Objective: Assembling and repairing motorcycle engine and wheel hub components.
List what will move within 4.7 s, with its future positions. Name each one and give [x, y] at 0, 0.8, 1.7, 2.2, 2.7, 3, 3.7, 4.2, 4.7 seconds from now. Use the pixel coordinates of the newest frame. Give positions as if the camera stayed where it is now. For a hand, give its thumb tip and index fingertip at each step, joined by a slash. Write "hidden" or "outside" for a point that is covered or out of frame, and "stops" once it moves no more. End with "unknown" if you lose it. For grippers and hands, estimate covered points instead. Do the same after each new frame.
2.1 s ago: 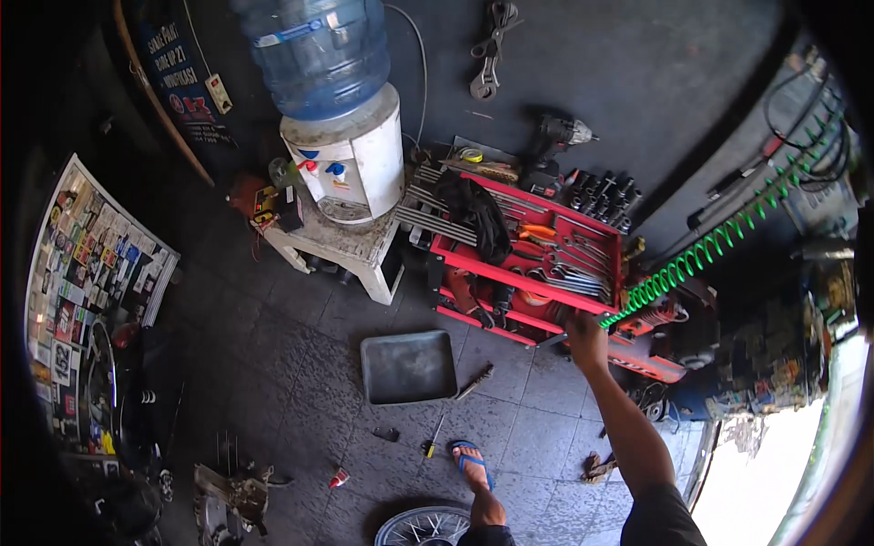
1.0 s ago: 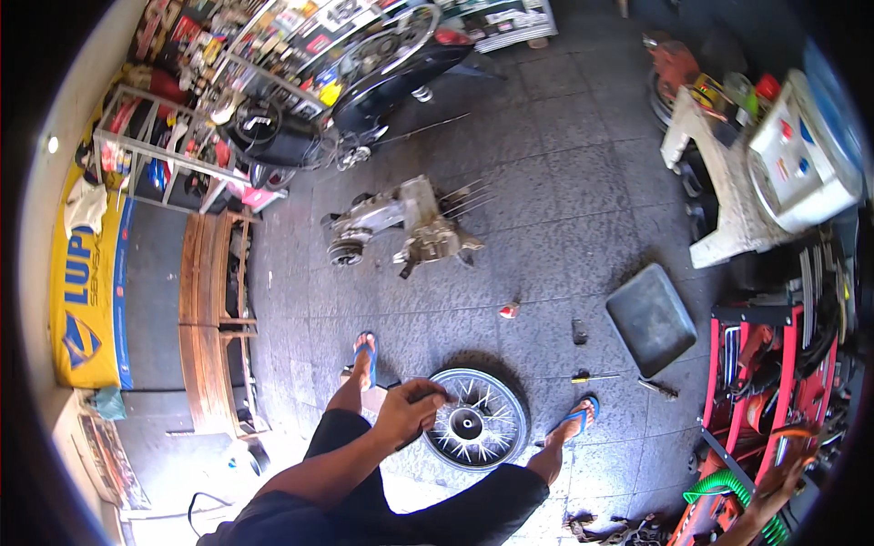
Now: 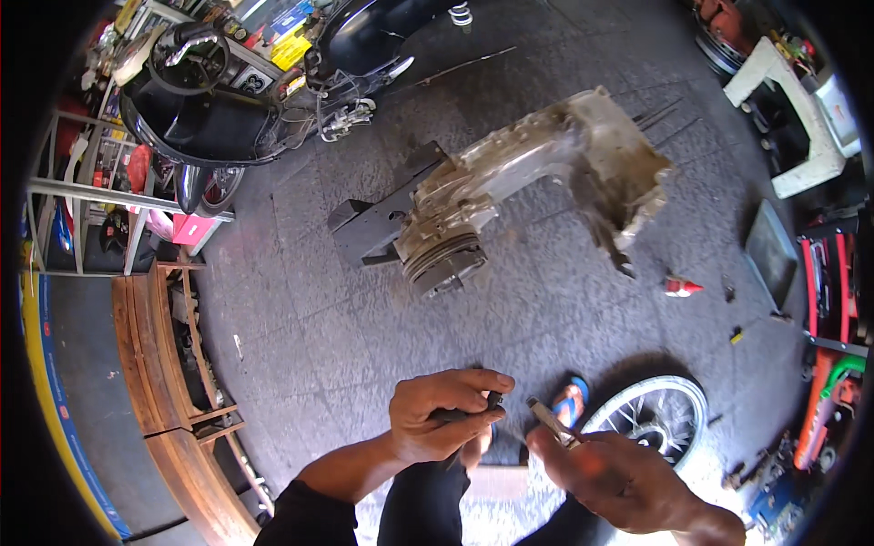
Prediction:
orange-handled pliers: [574, 448] [500, 496] [517, 495] [514, 500] [522, 487] [519, 482] [520, 471] [524, 472] [556, 443]
short black rubber hose: [457, 415] [434, 475] [453, 478] [451, 476] [434, 475] [439, 460] [439, 455] [462, 464] [478, 486]
left hand: [494, 411]/[475, 392] [439, 463]/[427, 488] [446, 471]/[445, 482] [452, 470]/[446, 483] [466, 472]/[446, 467] [470, 466]/[457, 453] [462, 461]/[455, 449] [473, 455]/[475, 447] [486, 469]/[485, 465]
right hand: [579, 495]/[574, 447] [534, 493]/[525, 476] [541, 502]/[545, 475] [538, 496]/[547, 476] [548, 481]/[558, 469] [548, 476]/[560, 466] [550, 475]/[550, 464] [552, 470]/[562, 462] [575, 444]/[581, 436]

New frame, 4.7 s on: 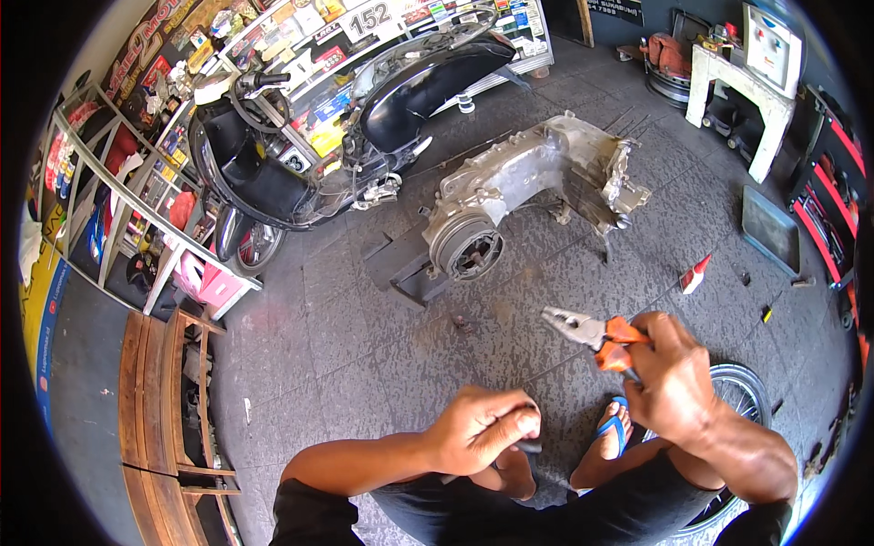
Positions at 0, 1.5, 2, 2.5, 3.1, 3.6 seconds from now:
orange-handled pliers: [606, 339] [588, 393] [585, 405] [584, 417] [576, 432] [575, 427]
short black rubber hose: [524, 445] [485, 415] [473, 416] [459, 432] [476, 357] [478, 353]
left hand: [532, 404]/[529, 416] [493, 359]/[505, 331] [483, 373]/[507, 349] [487, 394]/[488, 372] [462, 307]/[449, 304] [457, 307]/[442, 309]
right hand: [633, 377]/[635, 353] [605, 424]/[584, 407] [603, 436]/[582, 426] [596, 452]/[580, 446] [592, 458]/[571, 441] [592, 450]/[573, 439]

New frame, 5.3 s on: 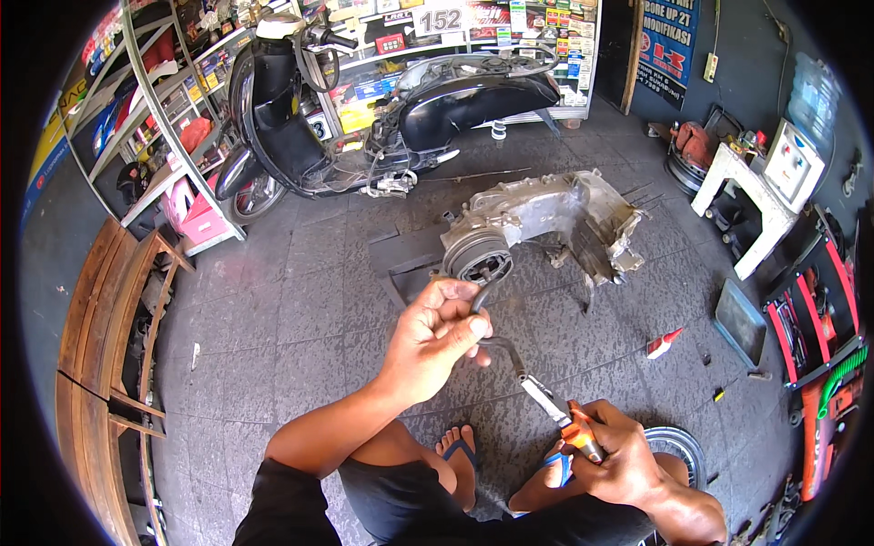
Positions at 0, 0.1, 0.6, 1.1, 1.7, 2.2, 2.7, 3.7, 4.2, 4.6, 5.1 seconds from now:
orange-handled pliers: [569, 426] [569, 427] [562, 431] [564, 427] [558, 407] [557, 412] [567, 401] [572, 403] [576, 405] [581, 409] [580, 410]
short black rubber hose: [489, 340] [493, 343] [496, 353] [499, 365] [508, 369] [512, 368] [519, 359] [504, 358] [495, 382] [501, 392] [502, 394]
left hand: [478, 312]/[472, 290] [484, 326]/[485, 295] [481, 331]/[505, 322] [488, 332]/[517, 326] [505, 401]/[507, 328] [503, 385]/[491, 378] [515, 377]/[506, 365] [512, 370]/[513, 377] [513, 379]/[518, 366] [519, 387]/[527, 372] [517, 384]/[528, 370]
right hand: [577, 453]/[564, 427] [576, 453]/[563, 427] [572, 454]/[558, 430] [575, 453]/[563, 424] [578, 445]/[585, 426] [581, 447]/[581, 425] [583, 443]/[588, 418] [595, 430]/[609, 414] [594, 441]/[597, 398] [599, 443]/[606, 401] [595, 446]/[608, 405]

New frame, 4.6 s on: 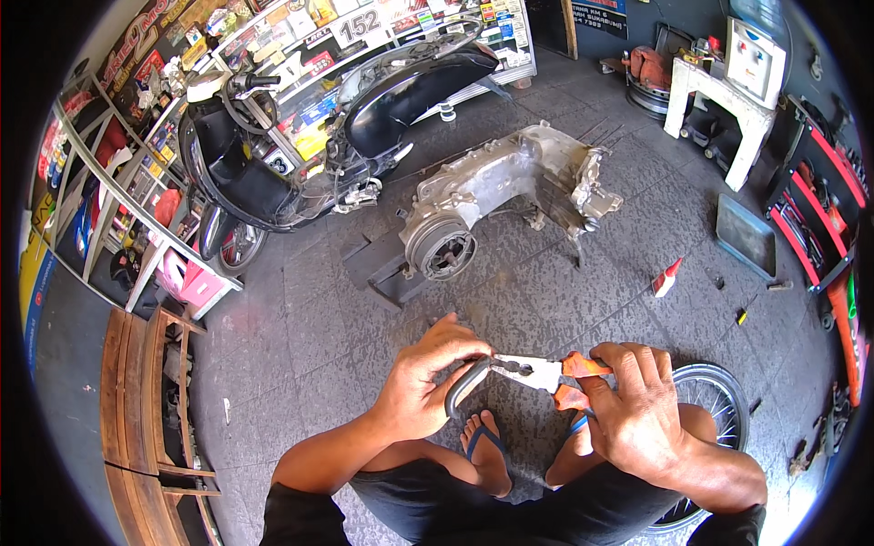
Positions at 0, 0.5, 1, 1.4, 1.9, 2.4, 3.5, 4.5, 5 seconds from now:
orange-handled pliers: [563, 378] [563, 380] [555, 356] [558, 362] [558, 373] [568, 377] [557, 375] [563, 344] [554, 330]
short black rubber hose: [467, 378] [469, 379] [479, 324] [484, 345] [481, 360] [486, 353] [499, 349] [479, 370] [480, 317]
left hand: [485, 369]/[489, 352] [484, 366]/[490, 349] [480, 341]/[482, 349] [484, 365]/[477, 375] [485, 384]/[473, 379] [480, 361]/[486, 367] [491, 350]/[490, 388] [503, 312]/[497, 355] [502, 317]/[499, 323]
right hand: [593, 410]/[588, 364] [589, 415]/[592, 368] [593, 382]/[605, 366] [593, 383]/[598, 365] [590, 397]/[596, 373] [589, 413]/[560, 388] [561, 423]/[528, 366] [549, 388]/[560, 351] [539, 364]/[531, 332]

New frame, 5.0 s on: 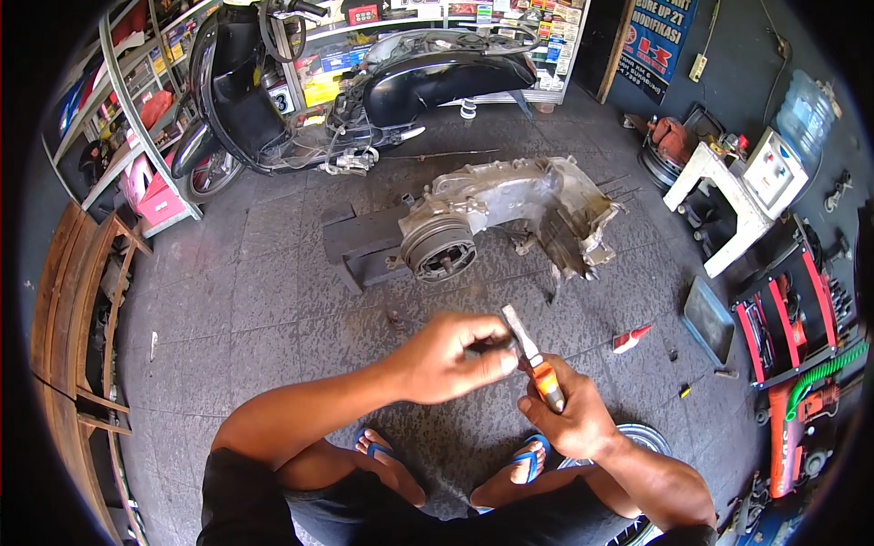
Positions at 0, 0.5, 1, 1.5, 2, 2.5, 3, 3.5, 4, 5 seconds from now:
orange-handled pliers: [539, 369] [540, 376] [504, 407] stops
short black rubber hose: [486, 344] [501, 344] [439, 356] [493, 329] [495, 274] [471, 224] [438, 323] [463, 386] [474, 503] [498, 450]
left hand: [512, 351]/[503, 355] [506, 353]/[509, 343] [459, 293]/[460, 322] [483, 290]/[489, 300] [488, 272]/[501, 300] [435, 258]/[443, 249] [435, 328]/[444, 299] [462, 400]/[474, 374] [464, 494]/[457, 482] [485, 467]/[485, 445]
right hand: [525, 401]/[523, 367] [527, 408]/[531, 347] [514, 422]/[516, 412] [483, 325]/[495, 275] [502, 286]/[502, 270] [468, 224]/[474, 238] [448, 344]/[452, 336] [475, 408]/[483, 417] [485, 520]/[495, 498] [510, 456]/[493, 460]

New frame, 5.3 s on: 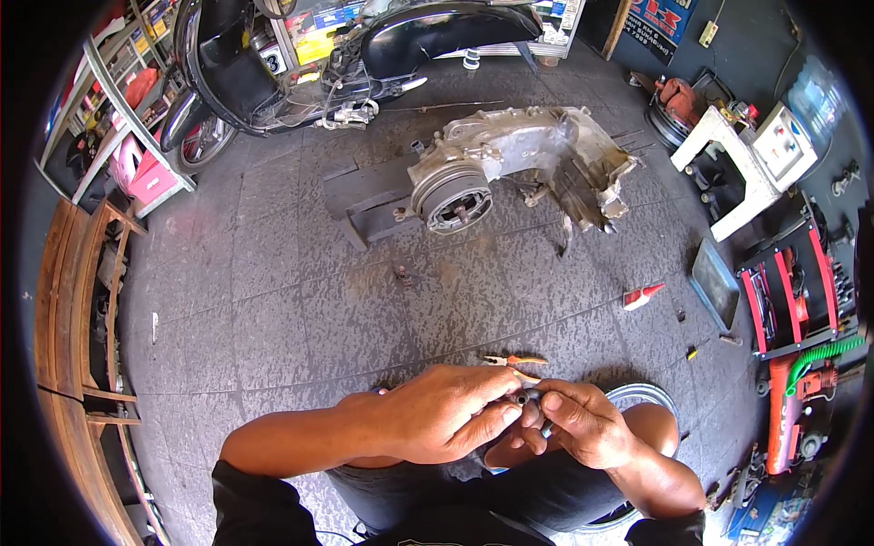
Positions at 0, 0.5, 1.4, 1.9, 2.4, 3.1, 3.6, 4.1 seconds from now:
short black rubber hose: [531, 400] [521, 346] [498, 203] [497, 196] [492, 147] [487, 149] [486, 163] [488, 166]
scooter engine crankcase: [522, 161] [522, 161] [522, 161] [522, 161] [522, 161] [527, 172] [522, 184] [533, 185]
left hand: [517, 407]/[517, 397] [508, 367]/[497, 374] [497, 404]/[474, 387] [484, 384]/[465, 372] [436, 236]/[430, 235] [482, 220]/[425, 162] [483, 227]/[415, 187] [433, 208]/[458, 200]
right hand: [552, 388]/[522, 415] [534, 345]/[522, 359] [491, 203]/[498, 206] [504, 196]/[509, 196] [494, 143]/[498, 141] [490, 149]/[499, 146] [487, 159]/[499, 159] [493, 163]/[502, 161]

